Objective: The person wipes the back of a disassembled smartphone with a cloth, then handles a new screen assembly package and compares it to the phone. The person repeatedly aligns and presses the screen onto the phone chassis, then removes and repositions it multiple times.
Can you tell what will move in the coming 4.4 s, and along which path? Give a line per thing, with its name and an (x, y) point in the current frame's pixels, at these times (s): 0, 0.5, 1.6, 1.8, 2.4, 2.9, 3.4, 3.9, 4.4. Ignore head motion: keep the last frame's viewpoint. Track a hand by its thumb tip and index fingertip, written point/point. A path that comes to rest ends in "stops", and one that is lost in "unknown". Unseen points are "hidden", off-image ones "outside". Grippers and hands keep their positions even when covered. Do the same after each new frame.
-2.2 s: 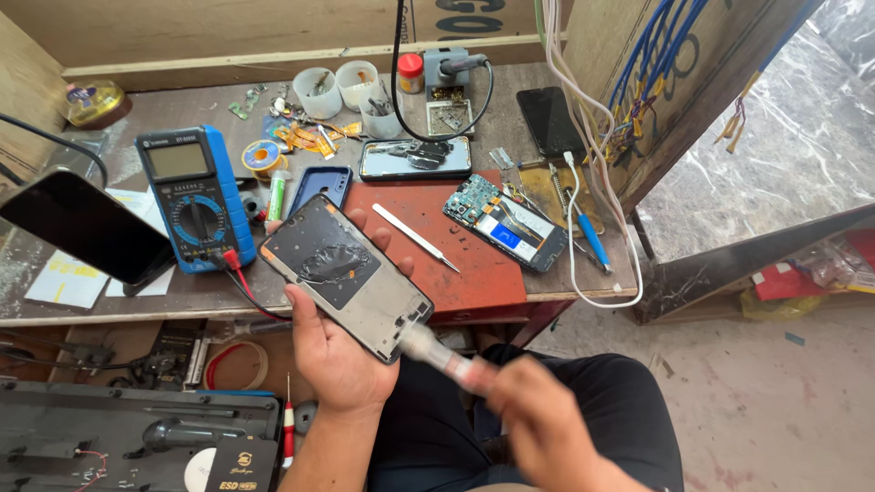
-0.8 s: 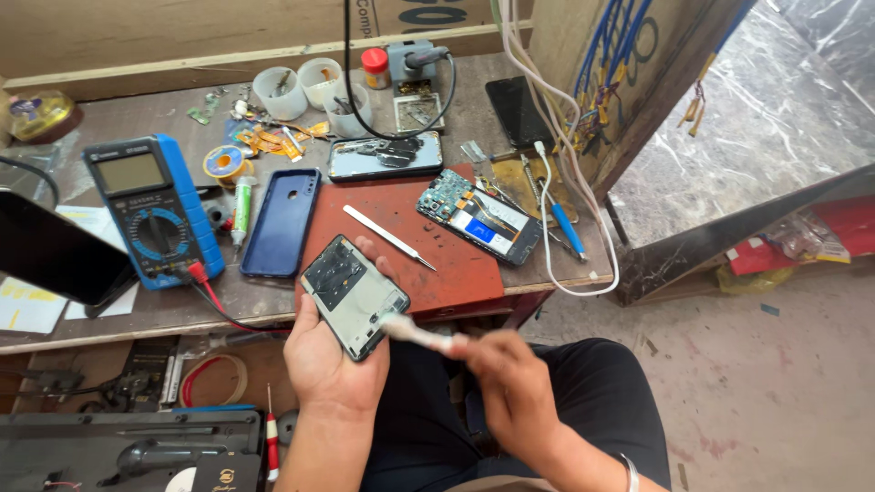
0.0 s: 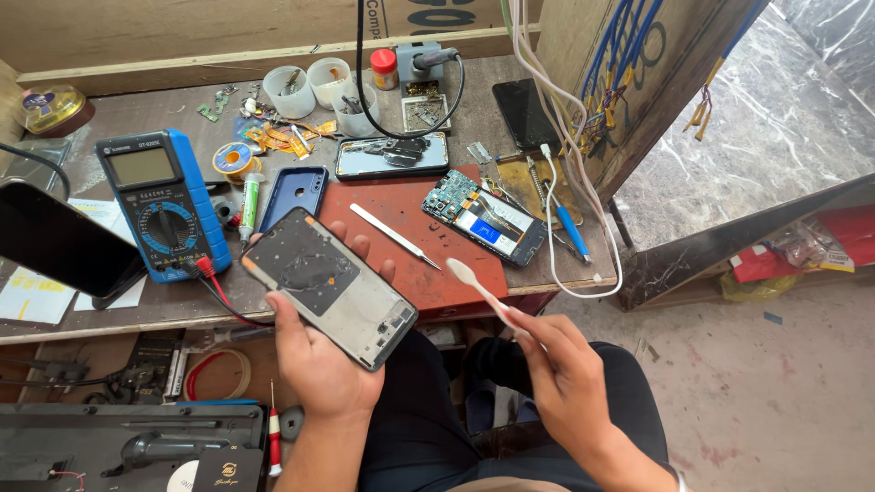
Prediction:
disassembled smartphone chassis: (330, 288) (349, 300) (405, 341) (413, 341) (376, 344) (290, 312) (304, 283) stops
pink toothbrush: (496, 305) (442, 321) (426, 307) (438, 296) (459, 272) (406, 214) (395, 215) stops
silver tweezers: (394, 235) (394, 235) (394, 235) (394, 235) (394, 235) (394, 235) (361, 239) (386, 208) (389, 231)
left hand: (265, 295)/(307, 232) (285, 310)/(320, 243) (356, 334)/(375, 273) (364, 338)/(378, 280) (315, 339)/(335, 281) (222, 304)/(272, 253) (245, 273)/(289, 230) stops
right hand: (527, 342)/(515, 315) (478, 356)/(462, 330) (459, 353)/(449, 321) (462, 346)/(458, 310) (491, 310)/(475, 285) (433, 238)/(410, 219) (389, 260)/(384, 236) (421, 240)/(423, 214) (412, 261)/(412, 247)

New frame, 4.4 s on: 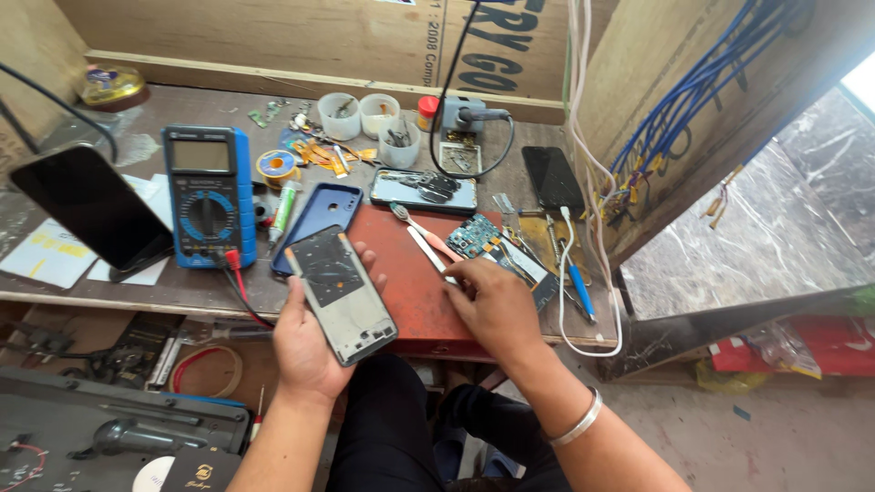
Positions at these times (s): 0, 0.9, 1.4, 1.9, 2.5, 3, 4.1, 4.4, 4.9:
disassembled smartphone chassis: (340, 294) (409, 282) (396, 286) (403, 282) stops
white and yellow LCD package sleeve: (52, 253) (52, 253) (43, 257) (46, 251) outside (290, 318) (341, 365) (319, 370) (317, 373)
left hand: (291, 271)/(340, 241) (361, 328)/(326, 290) (11, 263)/outside (69, 264)/(2, 242) outside (332, 370)/(286, 356) (390, 385)/(333, 314) (336, 372)/(317, 322) (327, 379)/(311, 322)
right hand: (445, 287)/(448, 274) (429, 308)/(434, 264) (412, 307)/(422, 270) (464, 342)/(467, 300) (488, 402)/(482, 373) (400, 333)/(360, 328) (415, 378)/(382, 363) (414, 389)/(384, 376) (416, 390)/(384, 389)

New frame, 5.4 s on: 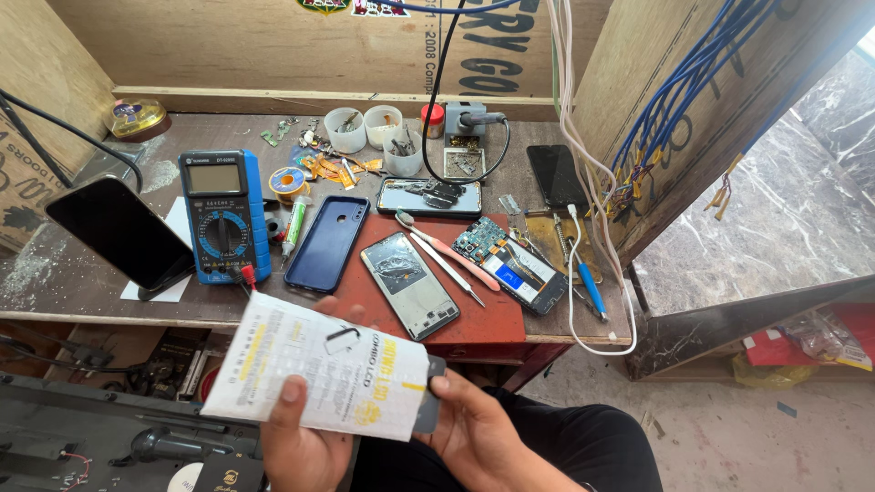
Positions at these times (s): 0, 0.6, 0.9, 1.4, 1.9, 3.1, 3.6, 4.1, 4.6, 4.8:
disassembled smartphone chassis: (410, 286) (410, 286) (410, 286) (410, 286) (418, 280) (397, 300) (398, 330) (413, 346) (417, 372) (422, 379)
white and yellow LCD package sleeve: (319, 369) (188, 336) (240, 240) (336, 236) (319, 243) stops
black replacement screen with gold print: (428, 394) (469, 384) (540, 425) (513, 435) (521, 435) (529, 394) (517, 356) (495, 332) (528, 313) (511, 303)
left hand: (297, 370)/(307, 299) (161, 337)/(157, 267) (236, 211)/(229, 185) (350, 210)/(319, 171) (441, 287)/(371, 239) (384, 302)/(398, 282) (390, 325)/(387, 299) (391, 326)/(411, 312) (414, 368)/(422, 333) (421, 376)/(428, 337)
right hand: (439, 376)/(403, 362) (534, 350)/(506, 351) (558, 369)/(535, 387) (522, 427)/(510, 412) (529, 412)/(512, 397) (540, 388)/(508, 346) (528, 371)/(500, 310) (496, 344)/(498, 283) (511, 334)/(533, 260) (501, 321)/(516, 268)

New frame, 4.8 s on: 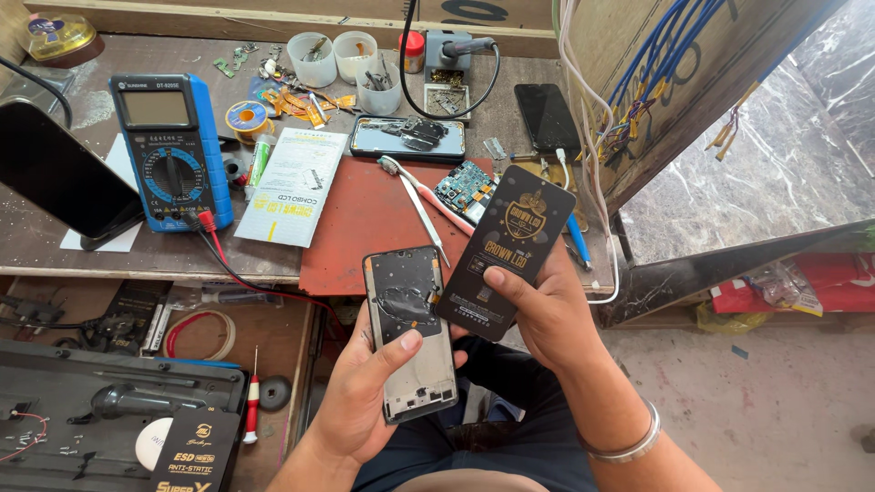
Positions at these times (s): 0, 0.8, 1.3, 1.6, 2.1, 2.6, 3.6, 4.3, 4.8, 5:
disassembled smartphone chassis: (410, 333) (386, 313) (388, 308) (392, 311) (427, 345) hidden hidden hidden hidden (374, 213)
black replacement screen with gold print: (507, 254) (504, 296) (458, 340) (452, 344) (437, 344) (424, 335) (394, 217) (405, 207) (377, 213) (372, 211)
left hand: (413, 332)/(418, 291) (345, 295)/(399, 270) (360, 301)/(389, 279) (374, 303)/(390, 282) (383, 314)/(427, 280) (371, 314)/(429, 287) (370, 206)/(405, 178) (399, 243)/(367, 193) (411, 248)/(363, 197) (401, 242)/(366, 192)
right hand: (497, 273)/(513, 218) (485, 352)/(510, 252) (453, 398)/(452, 295) (454, 403)/(442, 298) (458, 400)/(429, 285) (436, 390)/(419, 278) (409, 241)/(419, 176) (418, 250)/(443, 186) (397, 268)/(417, 202) (397, 273)/(413, 203)

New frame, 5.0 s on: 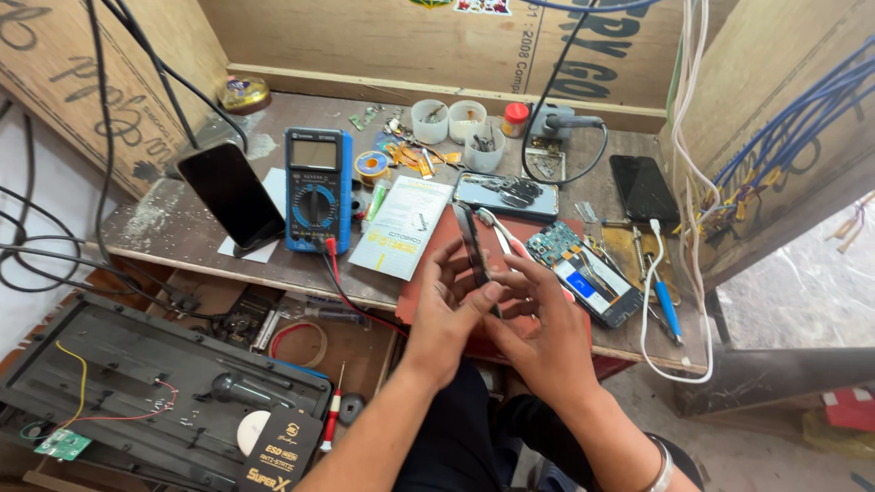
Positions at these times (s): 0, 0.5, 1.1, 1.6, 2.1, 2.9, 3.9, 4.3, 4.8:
disassembled smartphone chassis: (474, 260) (466, 259) (447, 257) (445, 259) (446, 257) (453, 252) (453, 251) (449, 251) (471, 233)
left hand: (494, 288)/(467, 240) (464, 267)/(487, 241) (419, 264)/(458, 226) (429, 274)/(455, 228) (434, 271)/(456, 231) (455, 259)/(461, 235) (459, 263)/(456, 230) (434, 251)/(455, 226) (431, 233)/(485, 218)
right hand: (486, 316)/(510, 255) (493, 317)/(509, 271) (495, 315)/(501, 291) (497, 319)/(496, 297) (497, 316)/(496, 295) (497, 308)/(499, 291) (500, 310)/(498, 290) (497, 307)/(501, 280) (513, 294)/(508, 276)

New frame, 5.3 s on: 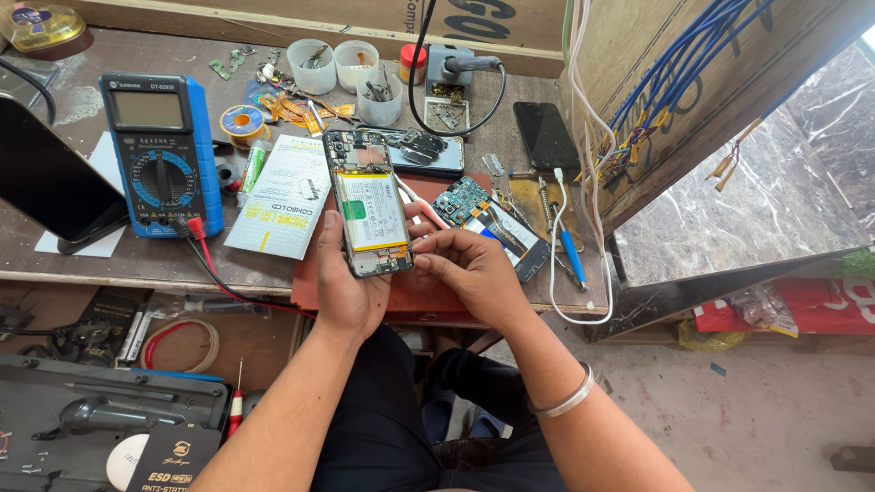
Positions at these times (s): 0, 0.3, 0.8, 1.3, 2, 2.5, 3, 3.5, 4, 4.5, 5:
disassembled smartphone chassis: (369, 202) (371, 202) (372, 202) (376, 205) (382, 203) (375, 210) (384, 218) (389, 222) (404, 224) (424, 230) (428, 235)
left hand: (323, 210)/(390, 192) (335, 213)/(401, 199) (347, 217)/(401, 199) (359, 223)/(391, 196) (358, 218)/(390, 193) (362, 225)/(371, 188) (365, 235)/(387, 193) (374, 241)/(388, 194) (394, 241)/(398, 194) (437, 255)/(409, 190) (444, 268)/(413, 196)
right hand: (424, 260)/(417, 252) (425, 258)/(419, 252) (425, 256)/(420, 250) (421, 259)/(420, 253) (416, 257)/(444, 251) (430, 279)/(419, 255) (424, 255)/(433, 208) (399, 247)/(403, 186) (414, 237)/(416, 187) (438, 236)/(423, 194) (441, 235)/(428, 204)

